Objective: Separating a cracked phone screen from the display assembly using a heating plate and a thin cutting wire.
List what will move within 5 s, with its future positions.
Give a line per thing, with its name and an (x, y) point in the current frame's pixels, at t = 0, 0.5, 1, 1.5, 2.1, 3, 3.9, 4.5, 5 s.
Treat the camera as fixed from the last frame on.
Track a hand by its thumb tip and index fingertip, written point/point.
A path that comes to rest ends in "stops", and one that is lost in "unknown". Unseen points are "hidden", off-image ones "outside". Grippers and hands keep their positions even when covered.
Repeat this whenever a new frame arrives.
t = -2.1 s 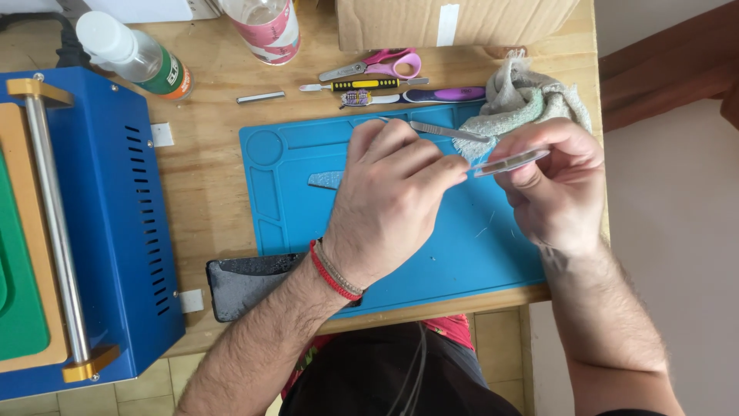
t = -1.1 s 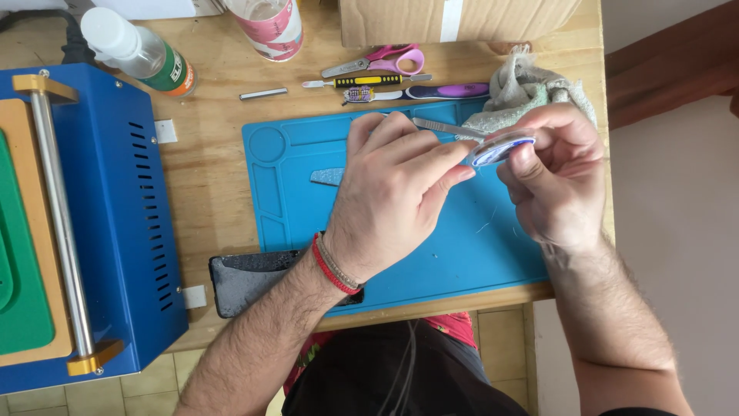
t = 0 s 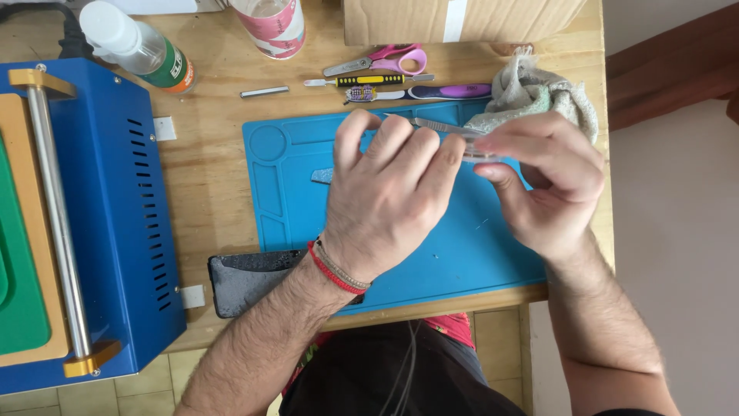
small round wire spool with blue label: (480, 153) (504, 146) (506, 156) (492, 156) (523, 175) (493, 145) (493, 153) (494, 155) (473, 176)
left hand: (445, 134)/(450, 146) (473, 156)/(467, 157) (475, 152)/(482, 140) (449, 141)/(464, 143) (462, 148)/(491, 140) (451, 137)/(460, 149) (463, 153)/(461, 152) (469, 155)/(474, 142) (447, 170)/(449, 171)
right hand: (481, 168)/(481, 147) (519, 150)/(518, 137) (515, 166)/(513, 147) (483, 165)/(485, 146) (540, 183)/(543, 173) (497, 152)/(496, 116) (503, 159)/(516, 148) (500, 163)/(487, 147) (444, 210)/(454, 143)

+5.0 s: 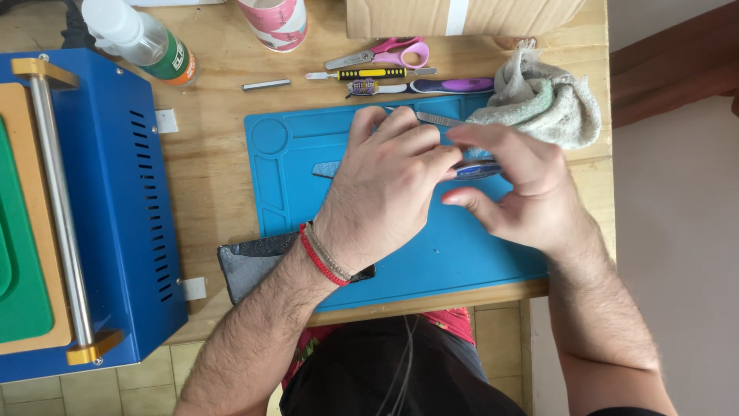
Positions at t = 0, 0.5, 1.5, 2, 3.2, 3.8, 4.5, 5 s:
small round wire spool with blue label: (475, 169) (493, 175) (482, 163) (511, 191) (627, 187) (474, 196) stops
black phone screen with cracked glass: (289, 265) (289, 265) (254, 264) (261, 260) (262, 263) (270, 259) (280, 270) (273, 339)
thin cutting wire: hidden hidden hidden (427, 220) hidden (413, 256) (415, 253) hidden
left hand: (448, 164)/(450, 164) (372, 243)/(319, 191) (353, 291)/(331, 233) (359, 303)/(333, 240) (358, 304)/(325, 237) (351, 302)/(329, 229) (360, 300)/(329, 216) (326, 366)/(292, 290)
right hand: (445, 204)/(455, 136) (469, 171)/(463, 169) (469, 152)/(457, 141) (488, 188)/(489, 189) (600, 174)/(590, 175) (496, 182)/(490, 160) outside outside

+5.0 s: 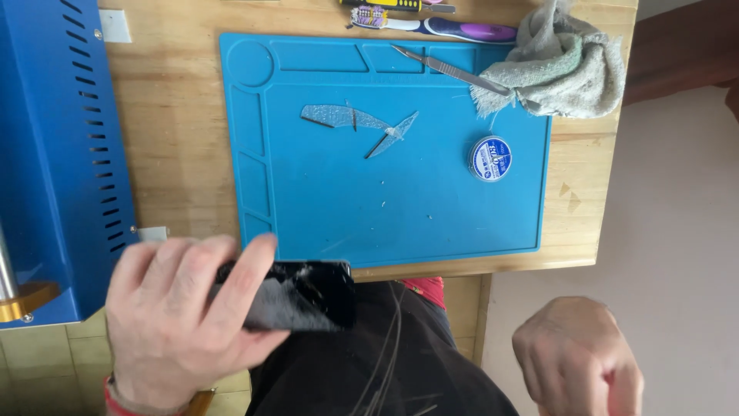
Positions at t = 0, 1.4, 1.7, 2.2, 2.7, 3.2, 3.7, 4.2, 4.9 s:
black phone screen with cracked glass: (254, 296) (337, 208) (317, 207) (310, 218) (357, 131) (260, 82) (234, 85) (232, 84) (226, 80)
thin cutting wire: hidden hidden hidden hidden hidden hidden (353, 209) (357, 215) (367, 222)
left hand: (307, 327)/(271, 242) (367, 238)/(353, 153) (362, 215)/(315, 143) (343, 225)/(328, 159) (322, 323)/(333, 248) (138, 102)/(325, 15) (106, 93)/outside (102, 92)/outside (92, 78)/(248, 2)
right hand: outside/(589, 393) (722, 369)/outside (433, 248)/(412, 264) (427, 262)/(403, 249) (436, 214)/(442, 245) (377, 222)/(364, 216) (362, 230)/(358, 263) (364, 245)/(360, 276) (383, 254)/(379, 282)

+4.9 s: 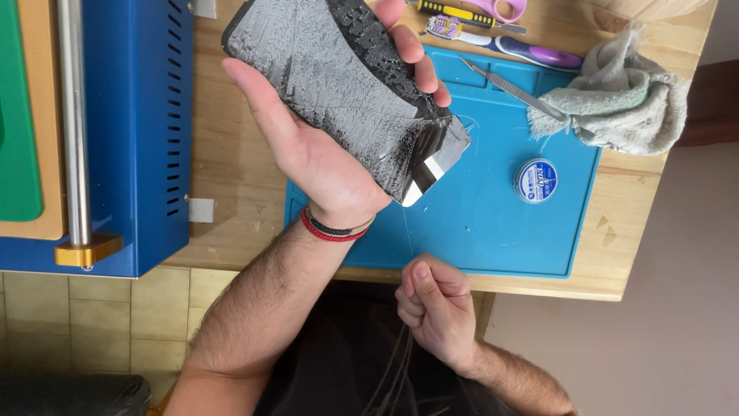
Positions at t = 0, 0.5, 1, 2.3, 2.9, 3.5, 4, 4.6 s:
black phone screen with cracked glass: (345, 88) (349, 66) (411, 93) (448, 128) (403, 81) (455, 134) stops
left hand: (226, 69)/(389, 22) (204, 27)/(424, 2) (301, 36)/(500, 41) (378, 77)/(463, 95) (313, 24)/(496, 45) (398, 170)/(388, 119) (392, 68)/(481, 93) (401, 47)/(511, 122)
right hand: (422, 267)/(413, 294) (414, 341)/(397, 352) (544, 278)/(541, 221) (525, 190)/(546, 234) (526, 294)/(571, 331) (569, 159)/(522, 164) (501, 163)/(556, 216) (544, 157)/(564, 222)

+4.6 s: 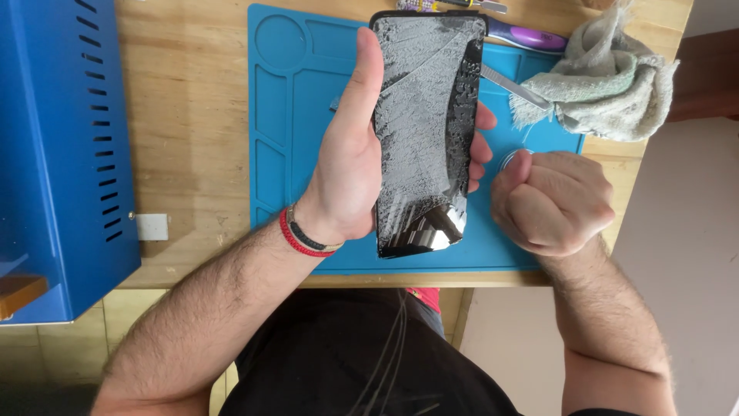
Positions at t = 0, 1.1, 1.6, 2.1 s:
black phone screen with cracked glass: (425, 134) (418, 129) (422, 128) (409, 127)
left hand: (359, 37)/(489, 122) (357, 33)/(475, 109) (365, 32)/(479, 96) (342, 22)/(469, 89)
right hand: (523, 154)/(545, 222) (624, 113)/(628, 194) (667, 104)/(681, 108) (689, 159)/(647, 201)

